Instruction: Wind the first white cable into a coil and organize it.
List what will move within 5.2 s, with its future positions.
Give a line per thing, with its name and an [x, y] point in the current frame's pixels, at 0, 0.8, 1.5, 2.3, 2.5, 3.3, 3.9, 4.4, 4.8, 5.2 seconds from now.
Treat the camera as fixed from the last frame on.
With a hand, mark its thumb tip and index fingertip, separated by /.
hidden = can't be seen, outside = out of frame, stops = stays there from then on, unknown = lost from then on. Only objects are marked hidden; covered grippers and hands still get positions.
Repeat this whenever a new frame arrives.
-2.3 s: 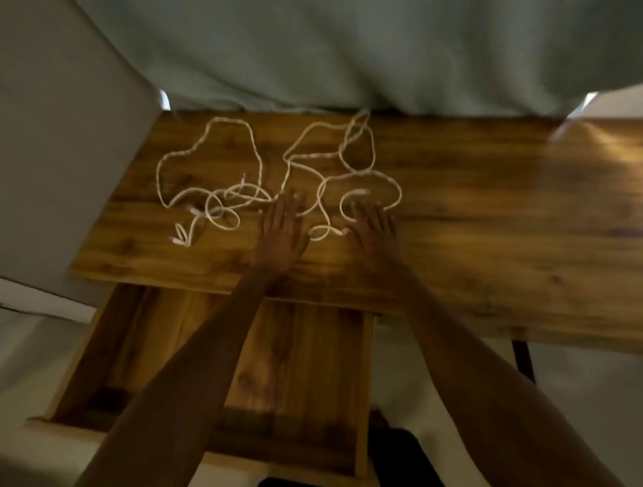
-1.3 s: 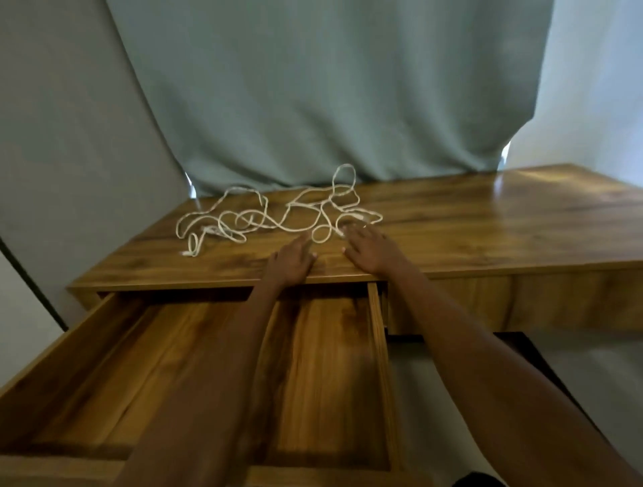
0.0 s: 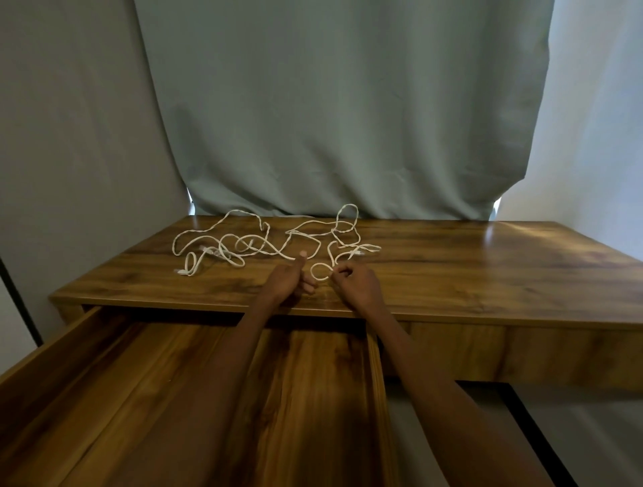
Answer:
smooth white cable: [291, 249] [271, 256] [260, 265] [278, 273] [279, 271] [273, 280] [258, 269] [285, 267] [287, 247] [271, 243]
left hand: [308, 254]/[317, 284] [259, 257]/[258, 268] [211, 255]/[217, 258] [276, 268]/[259, 290] [249, 252]/[243, 269] [280, 265]/[264, 295] [219, 224]/[230, 234] [291, 240]/[275, 276] [274, 228]/[261, 250] [251, 219]/[258, 229]
right hand: [330, 273]/[330, 276] [288, 277]/[288, 275] [260, 302]/[265, 303] [290, 276]/[285, 268] [286, 285]/[282, 281] [288, 275]/[285, 263] [283, 284]/[281, 278] [298, 263]/[295, 257] [306, 255]/[298, 248] [298, 269]/[294, 266]

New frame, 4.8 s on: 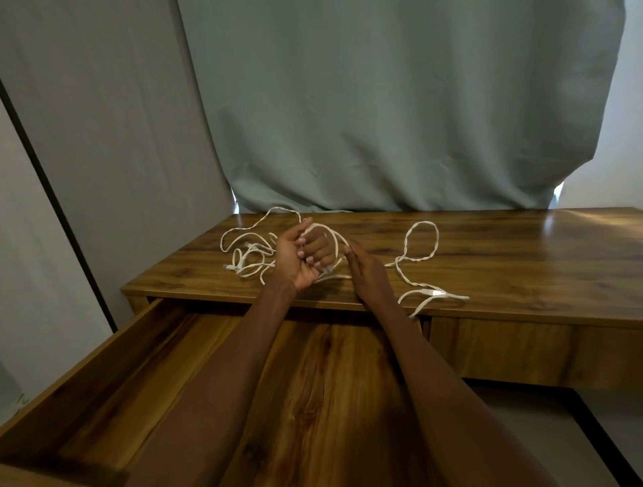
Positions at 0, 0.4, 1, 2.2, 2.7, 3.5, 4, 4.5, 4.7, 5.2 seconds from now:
smooth white cable: [327, 241] [311, 237] [325, 213] [274, 241] [273, 240] [283, 239] [296, 247] [305, 246] [312, 260] [302, 235]
twisted white cable: [403, 260] [403, 260] [403, 260] [396, 251] [357, 184] [345, 218] [402, 228] stops
left hand: [315, 222]/[303, 244] [292, 214]/[299, 223] [339, 220]/[332, 233] [291, 241]/[285, 257] [293, 240]/[285, 255] [297, 242]/[292, 254] [312, 248]/[304, 260] [321, 248]/[308, 262] [325, 247]/[315, 267] [297, 206]/[297, 220]
right hand: [347, 249]/[339, 242] [339, 263]/[335, 260] [351, 256]/[347, 250] [341, 244]/[342, 247] [360, 188]/[362, 192] [344, 217]/[353, 225] [368, 233]/[366, 231] [362, 245]/[364, 248] [352, 222]/[353, 218] [325, 260]/[323, 257]

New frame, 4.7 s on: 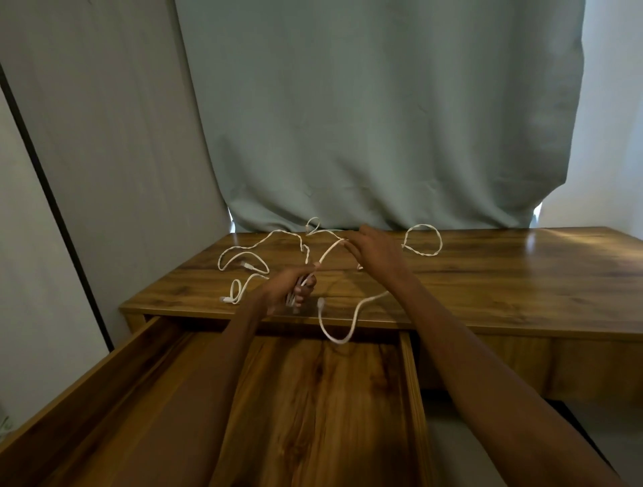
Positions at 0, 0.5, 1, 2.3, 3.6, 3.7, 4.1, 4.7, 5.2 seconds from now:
smooth white cable: [306, 277] [298, 254] [268, 261] [238, 266] [269, 294] [269, 294] [273, 286] [281, 281] [291, 291]
left hand: [319, 265]/[310, 284] [293, 227]/[292, 239] [280, 261]/[279, 279] [251, 259]/[261, 276] [270, 273]/[257, 303] [267, 269]/[258, 303] [264, 260]/[264, 291] [282, 275]/[280, 274] [279, 282]/[287, 273]
right hand: [344, 241]/[345, 237] [319, 277]/[317, 274] [314, 282]/[306, 280] [279, 311]/[272, 316] [272, 288]/[272, 293] [273, 288]/[273, 292] [275, 286]/[275, 285] [289, 271]/[287, 282] [314, 267]/[306, 270]

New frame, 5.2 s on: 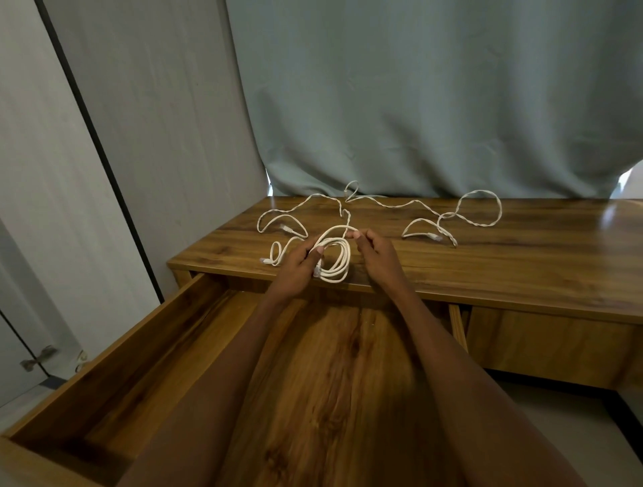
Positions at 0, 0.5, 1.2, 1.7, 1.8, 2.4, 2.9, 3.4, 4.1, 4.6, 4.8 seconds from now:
smooth white cable: [333, 256] [342, 263] [337, 258] [331, 257] [331, 256] [337, 275] [337, 270] [330, 272] stops
left hand: [321, 246]/[329, 237] [331, 252]/[340, 244] [324, 251]/[331, 239] [315, 250]/[325, 243] [316, 251]/[324, 242] [328, 264]/[335, 257] [331, 256]/[342, 249] [322, 266]/[324, 254] [319, 260]/[323, 247] [323, 258]/[328, 245] [325, 260]/[329, 247]
right hand: [358, 232]/[349, 235] [357, 237]/[354, 236] [347, 243]/[346, 236] [323, 259]/[330, 234] [325, 252]/[332, 233] [343, 231]/[342, 225] [340, 237]/[340, 229] [332, 268]/[338, 233] [329, 263]/[329, 247] [335, 263]/[331, 245] [333, 271]/[326, 244]

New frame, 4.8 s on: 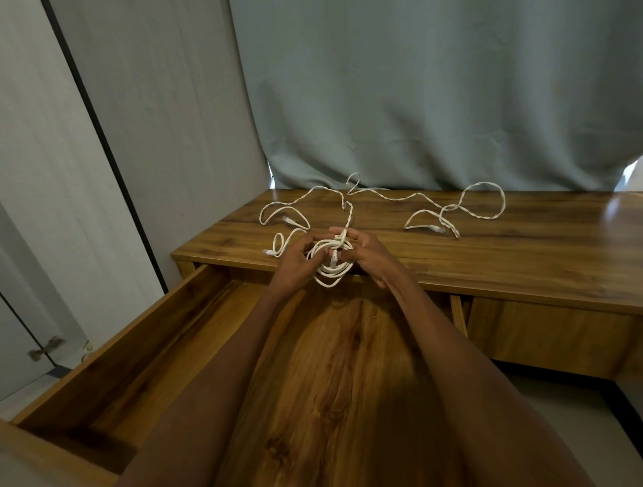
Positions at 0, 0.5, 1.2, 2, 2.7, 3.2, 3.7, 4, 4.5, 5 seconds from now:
smooth white cable: [331, 259] [325, 255] [330, 252] [325, 263] [324, 268] [322, 256] [333, 254] [331, 246] [336, 255] [340, 256]
left hand: [328, 250]/[332, 237] [316, 245]/[319, 240] [319, 244]/[322, 234] [322, 244]/[322, 241] [316, 245]/[325, 249] [319, 243]/[319, 233] [324, 249]/[325, 228] [319, 244]/[323, 223] [325, 249]/[330, 232] [327, 254]/[332, 235]
right hand: [336, 261]/[329, 235] [330, 239]/[328, 226] [359, 214]/[351, 222] [328, 249]/[331, 228] [324, 253]/[329, 229] [326, 236]/[324, 228] [335, 235]/[331, 230] [329, 247]/[329, 223] [345, 230]/[342, 238] [349, 236]/[345, 236]

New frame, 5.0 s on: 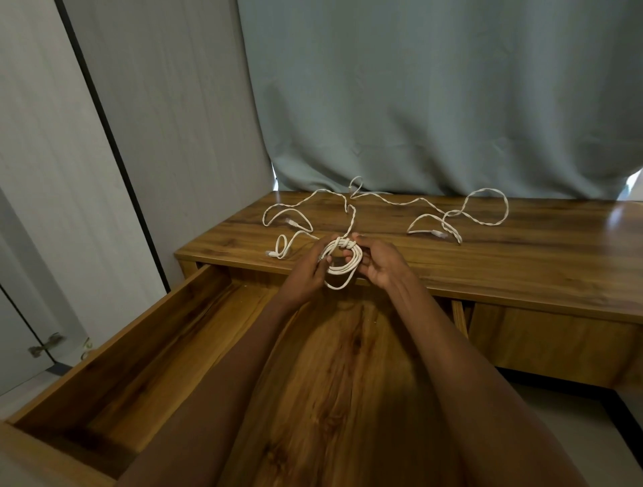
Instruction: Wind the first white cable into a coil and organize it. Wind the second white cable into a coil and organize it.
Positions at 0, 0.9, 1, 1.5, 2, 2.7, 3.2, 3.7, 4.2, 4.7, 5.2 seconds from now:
smooth white cable: [343, 259] [328, 253] [327, 253] [330, 254] [333, 258] [330, 247] [387, 247] [397, 253] [396, 253] [387, 250] [390, 250]
left hand: [330, 257]/[335, 238] [317, 247]/[324, 230] [317, 245]/[323, 229] [318, 250]/[324, 233] [324, 252]/[327, 237] [316, 249]/[319, 233] [343, 255]/[346, 245] [347, 255]/[352, 247] [349, 257]/[356, 252] [340, 257]/[347, 252] [282, 247]/[288, 240]
right hand: [352, 240]/[348, 240] [335, 244]/[330, 236] [336, 244]/[331, 240] [339, 248]/[345, 227] [338, 255]/[340, 236] [347, 244]/[341, 241] [401, 245]/[397, 245] [419, 254]/[409, 248] [407, 255]/[407, 240] [403, 260]/[397, 240] [320, 263]/[315, 251]

